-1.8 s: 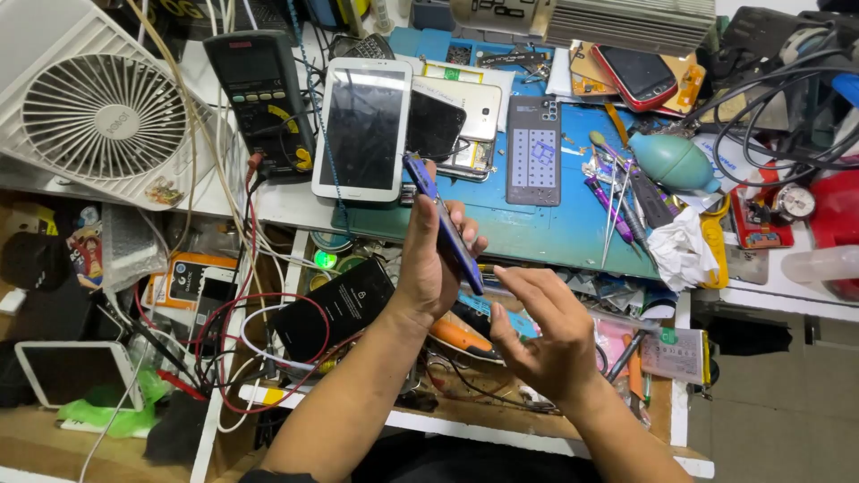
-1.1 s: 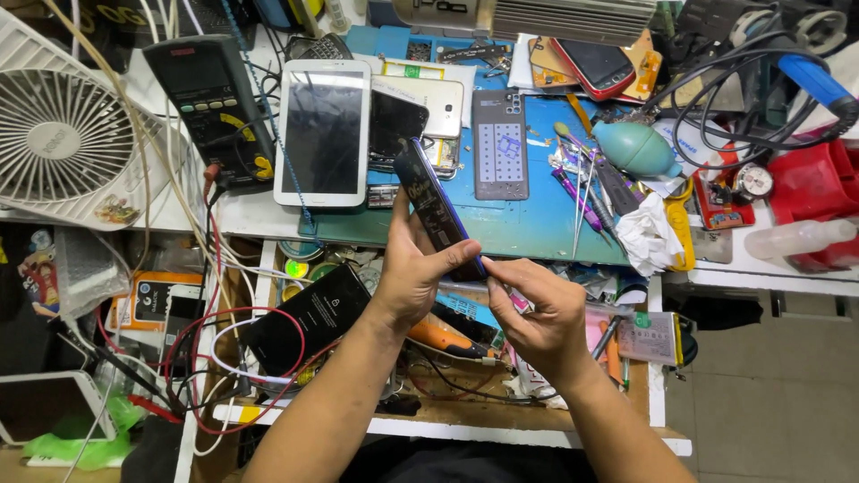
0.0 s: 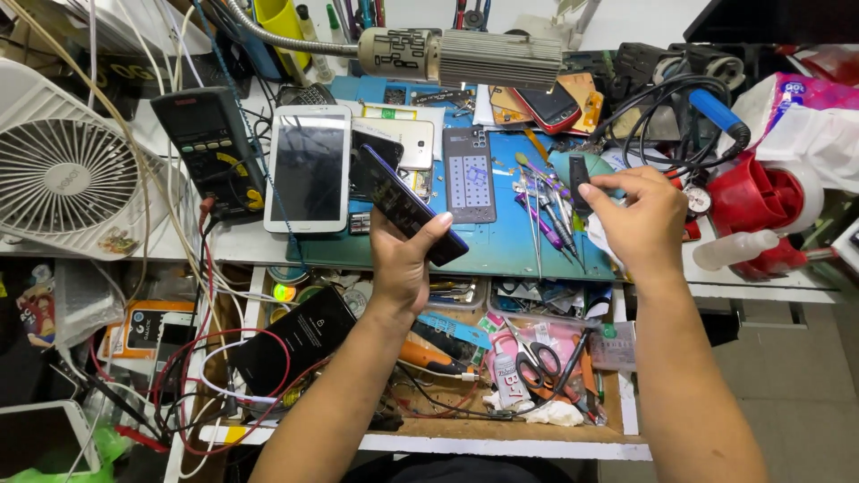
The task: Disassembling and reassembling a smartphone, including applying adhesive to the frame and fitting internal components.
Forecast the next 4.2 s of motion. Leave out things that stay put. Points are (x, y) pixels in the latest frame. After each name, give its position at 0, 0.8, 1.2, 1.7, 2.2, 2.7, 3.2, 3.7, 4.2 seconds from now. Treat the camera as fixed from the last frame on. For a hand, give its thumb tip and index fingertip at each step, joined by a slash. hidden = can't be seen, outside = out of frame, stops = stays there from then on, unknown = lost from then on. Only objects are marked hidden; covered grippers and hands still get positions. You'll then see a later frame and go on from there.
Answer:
smartphone body with black screen: (411, 205) (412, 217) (422, 222) (426, 220) (436, 218) (436, 220) (434, 218) (414, 213) (402, 211)
flat black pry tool: (581, 188) (520, 253) (482, 273) (488, 265) (524, 254) (519, 258) (524, 253) (554, 243) (509, 263)
left hand: (449, 220)/(404, 199) (460, 233)/(410, 209) (473, 243)/(410, 209) (470, 247)/(413, 210) (470, 254)/(401, 204) (469, 254)/(402, 202) (468, 256)/(397, 201) (456, 232)/(412, 201) (442, 221)/(396, 199)
right hand: (586, 191)/(594, 182) (481, 249)/(498, 247) (458, 250)/(471, 263) (465, 251)/(476, 262) (499, 244)/(502, 258) (491, 242)/(498, 252) (497, 239)/(501, 251) (598, 219)/(536, 230) (477, 257)/(495, 250)

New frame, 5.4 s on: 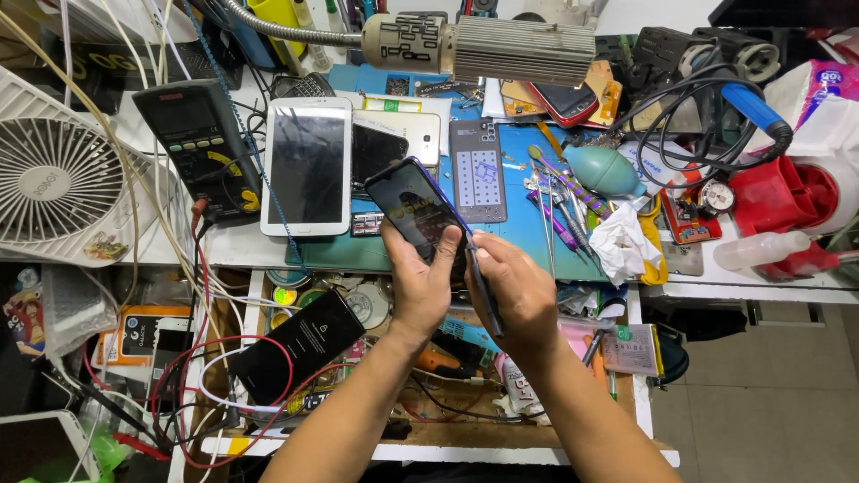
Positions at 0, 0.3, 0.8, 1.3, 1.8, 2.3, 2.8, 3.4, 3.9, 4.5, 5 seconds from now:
smartphone body with black screen: (421, 217) (423, 217) (426, 219) (429, 220) (436, 224) (435, 225) (428, 225) (412, 228) (412, 240) (420, 241) (437, 235)
blue phone midframe: (443, 211) (446, 209) (443, 213) (437, 216) (438, 223) (437, 223) (432, 222) (415, 224) (415, 232) (422, 231) (437, 235)
flat black pry tool: (483, 286) (492, 280) (505, 271) (500, 277) (493, 290) (486, 296) (536, 281) (533, 306) (524, 327) (517, 316) (570, 417)
left hand: (452, 229)/(412, 202) (460, 234)/(420, 204) (477, 251)/(428, 206) (472, 254)/(431, 201) (463, 273)/(438, 190) (445, 286)/(440, 188) (459, 249)/(421, 191) (440, 235)/(395, 198) (441, 238)/(403, 213) (451, 236)/(413, 219) (402, 254)/(493, 197)
right hand: (467, 261)/(471, 261) (463, 250)/(471, 254) (467, 245)/(480, 253) (463, 250)/(474, 257) (454, 255)/(468, 266) (450, 256)/(462, 268) (481, 258)/(500, 250) (478, 282)/(499, 282) (483, 278)/(497, 293) (501, 278)/(513, 291) (543, 386)/(541, 379)

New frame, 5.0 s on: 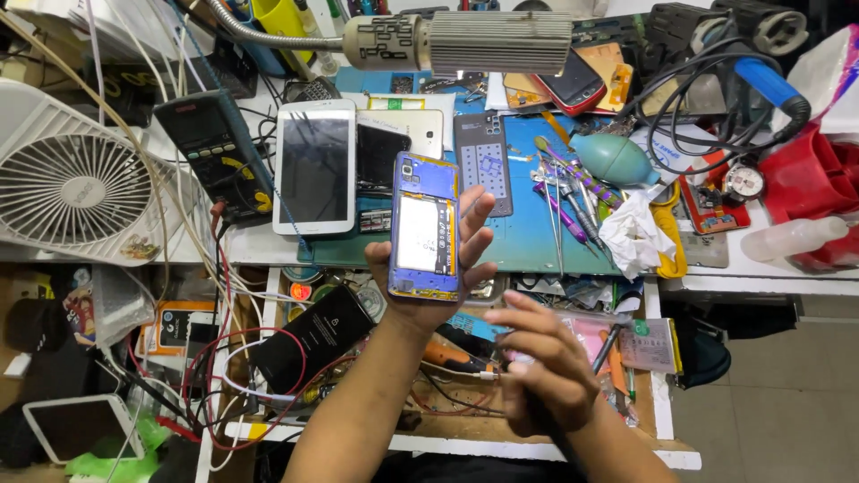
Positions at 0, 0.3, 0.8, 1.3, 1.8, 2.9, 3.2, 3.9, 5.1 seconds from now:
smartphone body with black screen: (424, 228) (430, 231) (466, 221) (507, 281) (503, 277) (496, 275) (489, 271) (498, 268) (486, 273)
blue phone midframe: (424, 228) (430, 231) (466, 221) (513, 270) (513, 266) (505, 256) (498, 249) (506, 252) hidden
flat black pry tool: (544, 407) (526, 395) (521, 301) (551, 307) (634, 249) (536, 321) (532, 311) (607, 260) (571, 249)
left hand: (387, 247)/(481, 189) (397, 256)/(484, 185) (431, 253)/(492, 197) (522, 293)/(515, 225) (533, 298)/(486, 253) (537, 295)/(485, 271) (527, 288)/(481, 267) (533, 288)/(476, 263) (521, 267)/(495, 238)
right hand: (519, 375)/(516, 368) (516, 335)/(496, 318) (483, 274)/(502, 245) (515, 293)/(507, 287) (620, 236)/(588, 226) (524, 292)/(520, 282) (506, 282)/(504, 273) (544, 264)/(562, 249) (526, 230)/(546, 230)

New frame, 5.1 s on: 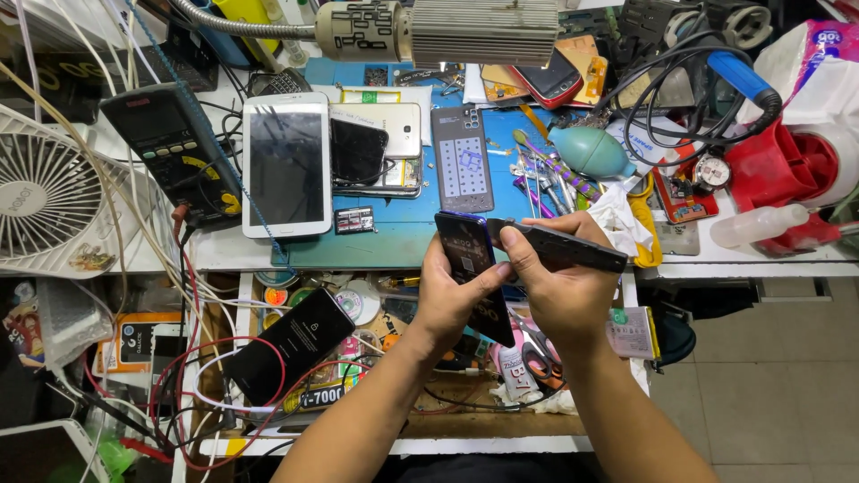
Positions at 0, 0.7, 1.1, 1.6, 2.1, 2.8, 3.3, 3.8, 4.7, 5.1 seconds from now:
smartphone body with black screen: (474, 272) (464, 266) (466, 268) (463, 264) (452, 262) (450, 255) (438, 246) (437, 252) (425, 244) (429, 253)
blue phone midframe: hidden hidden hidden hidden hidden (464, 248) (456, 246) (449, 245) (441, 231) (437, 249)
flat black pry tool: (560, 246) (544, 262) (556, 237) (560, 246) (516, 276) (526, 246) (488, 272) (537, 254) (484, 287) (565, 245)
left hand: (510, 265)/(481, 236) (503, 263)/(458, 244) (508, 260)/(466, 237) (505, 265)/(459, 238) (491, 252)/(450, 244) (439, 214)/(444, 217) (449, 226)/(435, 224) (443, 222)/(425, 218) (457, 225)/(426, 220) (426, 225)/(416, 227)
right hand: (514, 228)/(534, 227) (502, 230)/(519, 238) (504, 222)/(519, 221) (499, 231)/(524, 230) (477, 235)/(496, 255) (480, 229)/(499, 228) (459, 239)/(468, 251) (481, 244)/(499, 240) (457, 256)/(464, 264) (503, 228)/(522, 230)

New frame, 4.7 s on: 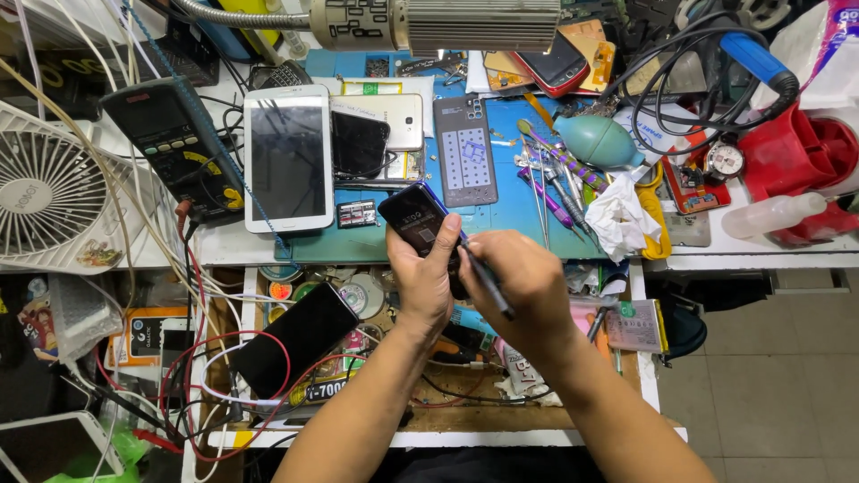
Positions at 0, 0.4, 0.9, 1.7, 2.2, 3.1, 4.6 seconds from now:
smartphone body with black screen: (428, 237) (433, 246) (430, 242) (439, 243) (461, 260) (461, 229) (443, 221)
blue phone midframe: (444, 224) (441, 242) (438, 240) (447, 241) (461, 247) (461, 229) (530, 182)
flat black pry tool: (487, 280) (573, 237) (572, 258) (585, 206) stops
left hand: (461, 218)/(429, 213) (430, 218)/(419, 220) (423, 215)/(415, 220) (439, 223)/(424, 205) (511, 282)/(452, 225) (384, 226)/(468, 188) (373, 224)/(447, 179)
right hand: (461, 249)/(467, 257) (507, 220)/(527, 222) (525, 238)/(536, 234) (498, 271)/(479, 243) (476, 292)/(480, 228) (467, 294)/(466, 278) (563, 244)/(561, 226)

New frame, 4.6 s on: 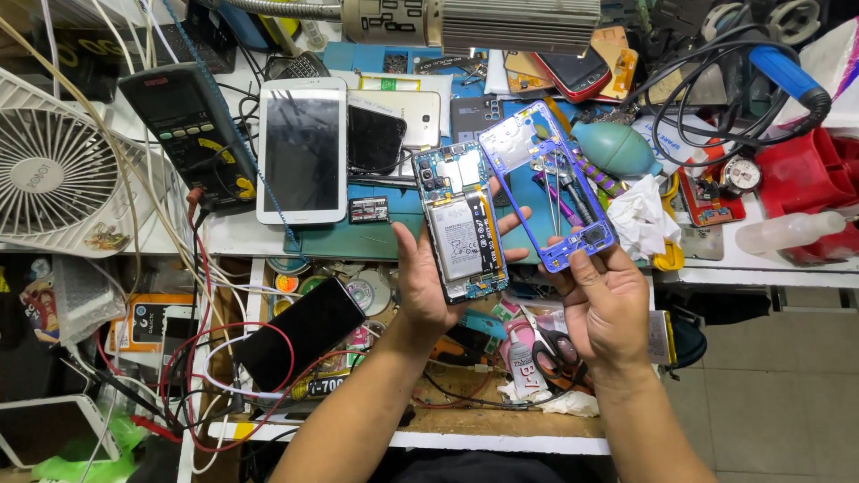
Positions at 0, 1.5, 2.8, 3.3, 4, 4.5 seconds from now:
smartphone body with black screen: (460, 221) (427, 209) (310, 123) stops
blue phone midframe: (548, 186) (586, 176) (551, 188) (545, 189) (434, 239) (448, 254)
left hand: (390, 221)/(465, 180) (425, 213)/(429, 181) (305, 129)/(259, 82) (307, 126)/(256, 71) (428, 267)/(468, 193) (377, 239)/(471, 202)
right hand: (578, 251)/(576, 232) (609, 255)/(612, 230) (581, 259)/(583, 234) (575, 259)/(576, 235) (519, 270)/(513, 246) (484, 248)/(486, 221)

